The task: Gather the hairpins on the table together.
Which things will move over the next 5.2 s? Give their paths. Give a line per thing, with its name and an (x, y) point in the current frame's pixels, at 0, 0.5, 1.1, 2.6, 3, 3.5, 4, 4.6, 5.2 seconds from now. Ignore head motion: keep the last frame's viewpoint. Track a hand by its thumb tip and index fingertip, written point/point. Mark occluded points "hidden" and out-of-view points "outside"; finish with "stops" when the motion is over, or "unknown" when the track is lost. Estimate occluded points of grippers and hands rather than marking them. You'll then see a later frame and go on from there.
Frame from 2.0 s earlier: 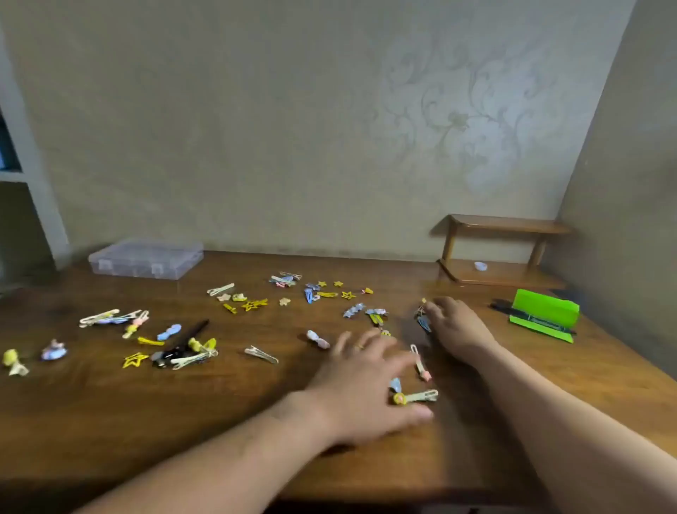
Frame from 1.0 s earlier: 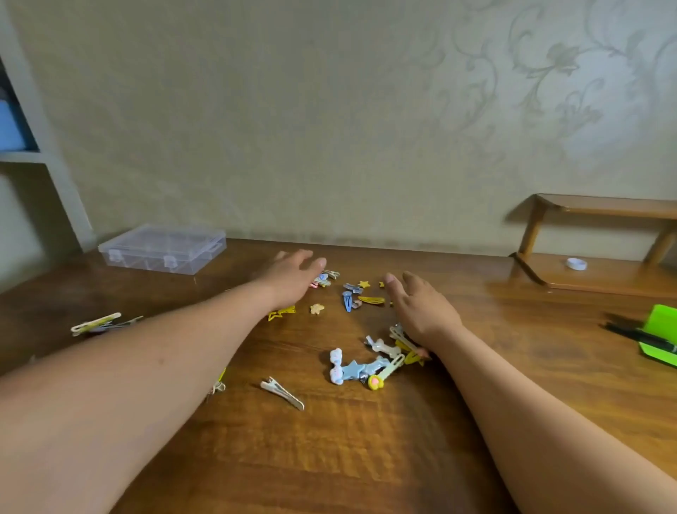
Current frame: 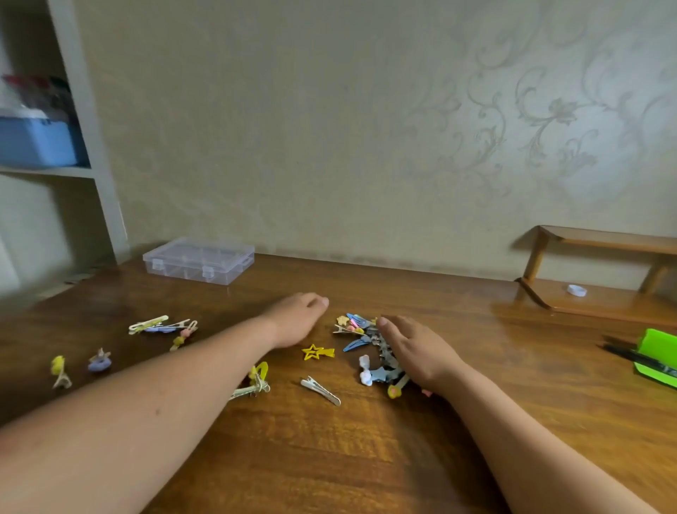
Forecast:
bunch of colorful hairpins: (372, 352) (368, 357) (349, 357) (332, 360) (332, 361) (333, 359) stops
left hand: (327, 295)/(324, 299) (352, 307)/(370, 316) (315, 370)/(294, 335) (292, 307)/(305, 298) (251, 305)/(256, 300) (217, 308)/(202, 300) (299, 324)/(309, 315) (176, 329)/(170, 315) (288, 344)/(295, 325)
right hand: (379, 318)/(380, 318) (378, 314)/(373, 313) (365, 327)/(363, 325) (355, 304)/(353, 302) (339, 302)/(338, 305) (350, 298)/(332, 312) (353, 295)/(335, 309) (357, 294)/(342, 302) (383, 306)/(367, 316)

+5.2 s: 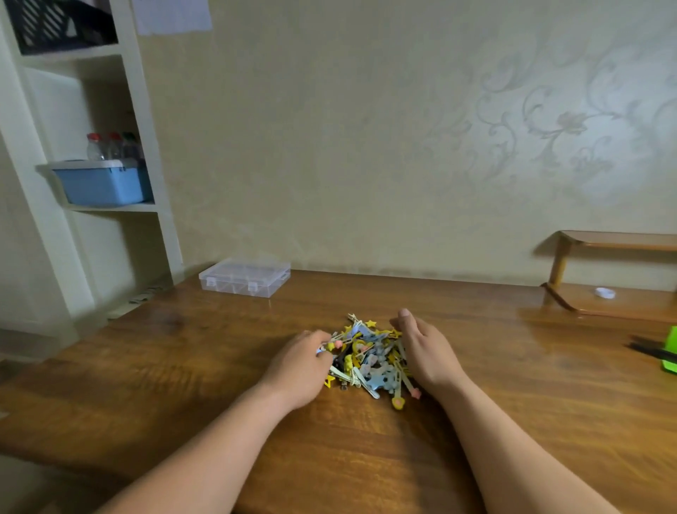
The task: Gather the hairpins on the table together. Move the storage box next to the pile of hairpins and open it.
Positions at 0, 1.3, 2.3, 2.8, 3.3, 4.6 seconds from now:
clear plastic storage box: (244, 277) (244, 277) (244, 277) (244, 277) (244, 277) (388, 309)
bunch of colorful hairpins: (367, 358) (364, 364) (372, 370) (373, 379) (369, 376) (369, 376)
left hand: (324, 345)/(329, 330) (362, 307)/(366, 305) (372, 333)/(371, 313) (364, 332)/(376, 315) (281, 292)/(288, 285) (352, 312)/(354, 299)
right hand: (405, 310)/(393, 321) (386, 311)/(384, 312) (375, 322)/(372, 322) (383, 319)/(375, 331) (328, 290)/(330, 287) (431, 328)/(427, 300)

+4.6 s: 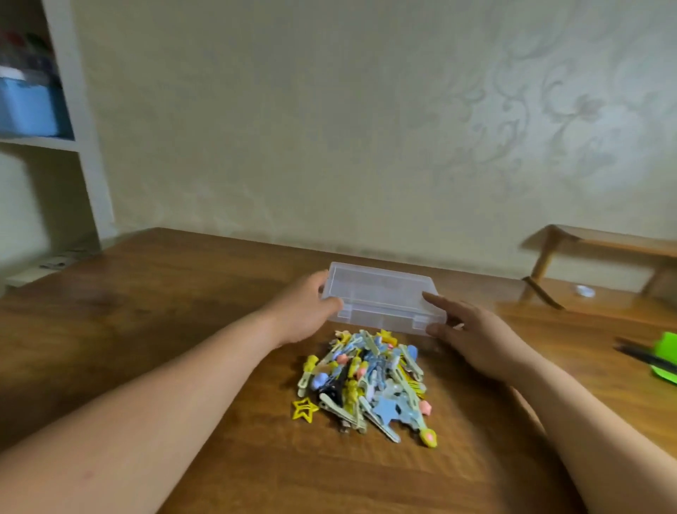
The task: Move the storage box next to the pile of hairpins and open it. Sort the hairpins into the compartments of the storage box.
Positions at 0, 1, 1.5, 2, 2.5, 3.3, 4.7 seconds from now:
clear plastic storage box: (382, 299) (406, 304) (406, 305) (409, 306) (410, 302) (403, 303) (403, 303)
left hand: (340, 300)/(341, 284) (366, 315)/(356, 277) (356, 326)/(358, 274) (360, 318)/(342, 264) (361, 299)/(365, 291) (342, 298)/(340, 298) (335, 276)/(337, 280)
right hand: (429, 323)/(424, 290) (448, 336)/(445, 304) (452, 330)/(448, 296) (467, 290)/(458, 284) (451, 265)/(445, 280) (423, 333)/(423, 342) (412, 267)/(408, 273)

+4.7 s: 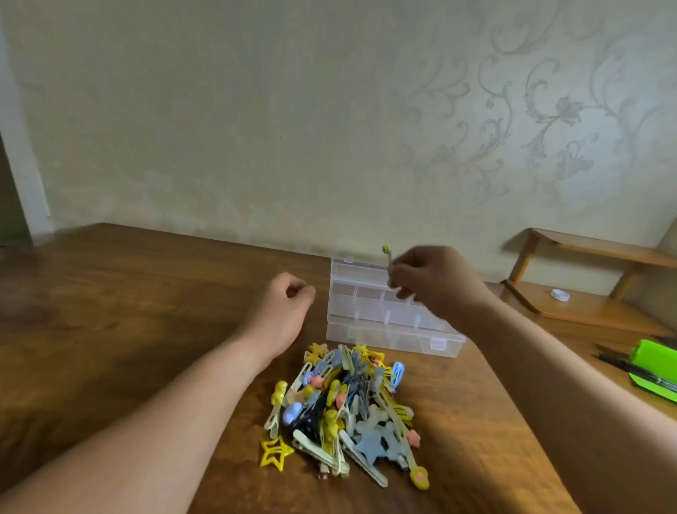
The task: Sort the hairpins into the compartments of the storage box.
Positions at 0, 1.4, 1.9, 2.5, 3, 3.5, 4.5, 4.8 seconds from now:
pale hairpin with yellow tip: (389, 261) (338, 297) stops
light blue snap hairpin: (397, 374) (397, 374) (398, 378) (416, 373) (350, 302) (346, 307) stops
small hairpin with pink ornament: hidden hidden hidden (383, 366) (383, 366) (383, 366) (382, 362) (386, 351)
left hand: (310, 284)/(312, 287) (341, 311)/(344, 304) (338, 314)/(344, 304) (338, 312)/(344, 302) (340, 310)/(342, 301) (341, 309)/(342, 297) (340, 321)/(347, 323) (341, 320)/(348, 321)
right hand: (396, 274)/(391, 282) (397, 348)/(389, 349) (398, 367)/(389, 362) (414, 376)/(425, 388) (357, 294)/(370, 296) (366, 280)/(372, 291) (377, 360)/(383, 355) (387, 343)/(395, 345)

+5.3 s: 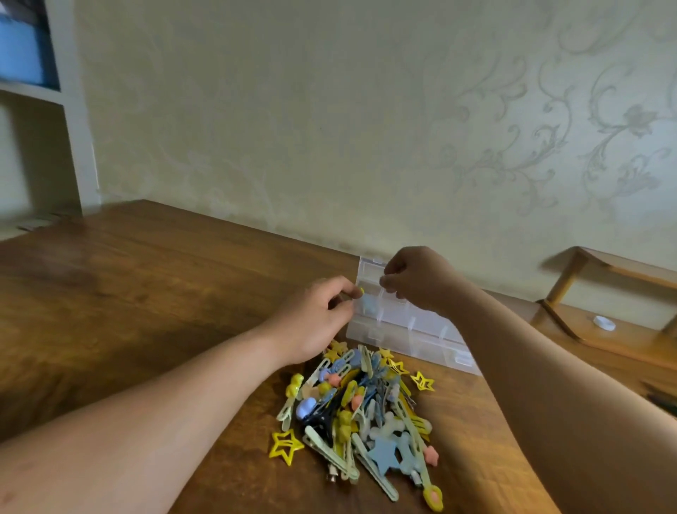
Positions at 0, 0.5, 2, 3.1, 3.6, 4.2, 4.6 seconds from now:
small hairpin with pink ornament: (384, 286) (369, 293) (372, 300) stops
small gray-blue hairpin: hidden hidden (388, 366) (388, 280) (388, 300) (383, 307) (383, 307)
right hand: (385, 281)/(389, 280) (372, 290)/(378, 298) (398, 361)/(385, 358) (389, 280)/(392, 284) (380, 294)/(400, 304) (400, 356)/(411, 367) (393, 383)/(400, 382)

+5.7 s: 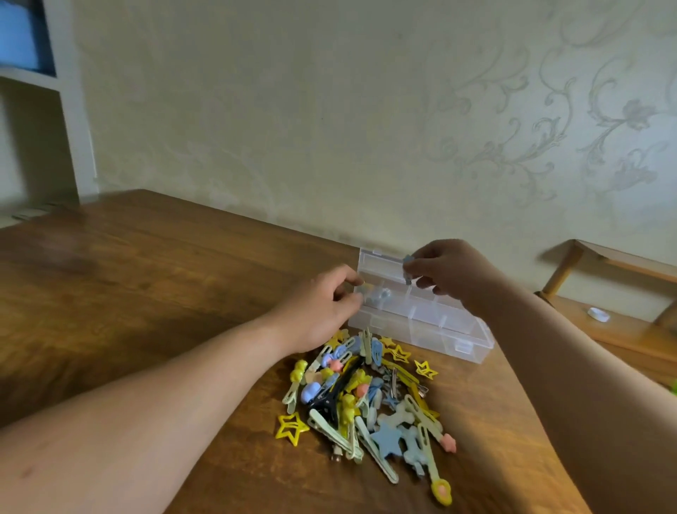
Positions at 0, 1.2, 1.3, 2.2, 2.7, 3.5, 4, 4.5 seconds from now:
pale blue-white hairpin: (408, 269) (396, 304) stops
long yellow hairpin: (402, 374) (402, 374) (402, 374) (408, 367) (402, 268) (379, 293) stops
right hand: (407, 268)/(410, 273) (434, 323)/(429, 328) (428, 347)/(423, 350) (411, 371)/(419, 377) (406, 271)/(410, 281) (416, 269)/(421, 286) (425, 365)/(428, 370) (426, 374)/(428, 371)

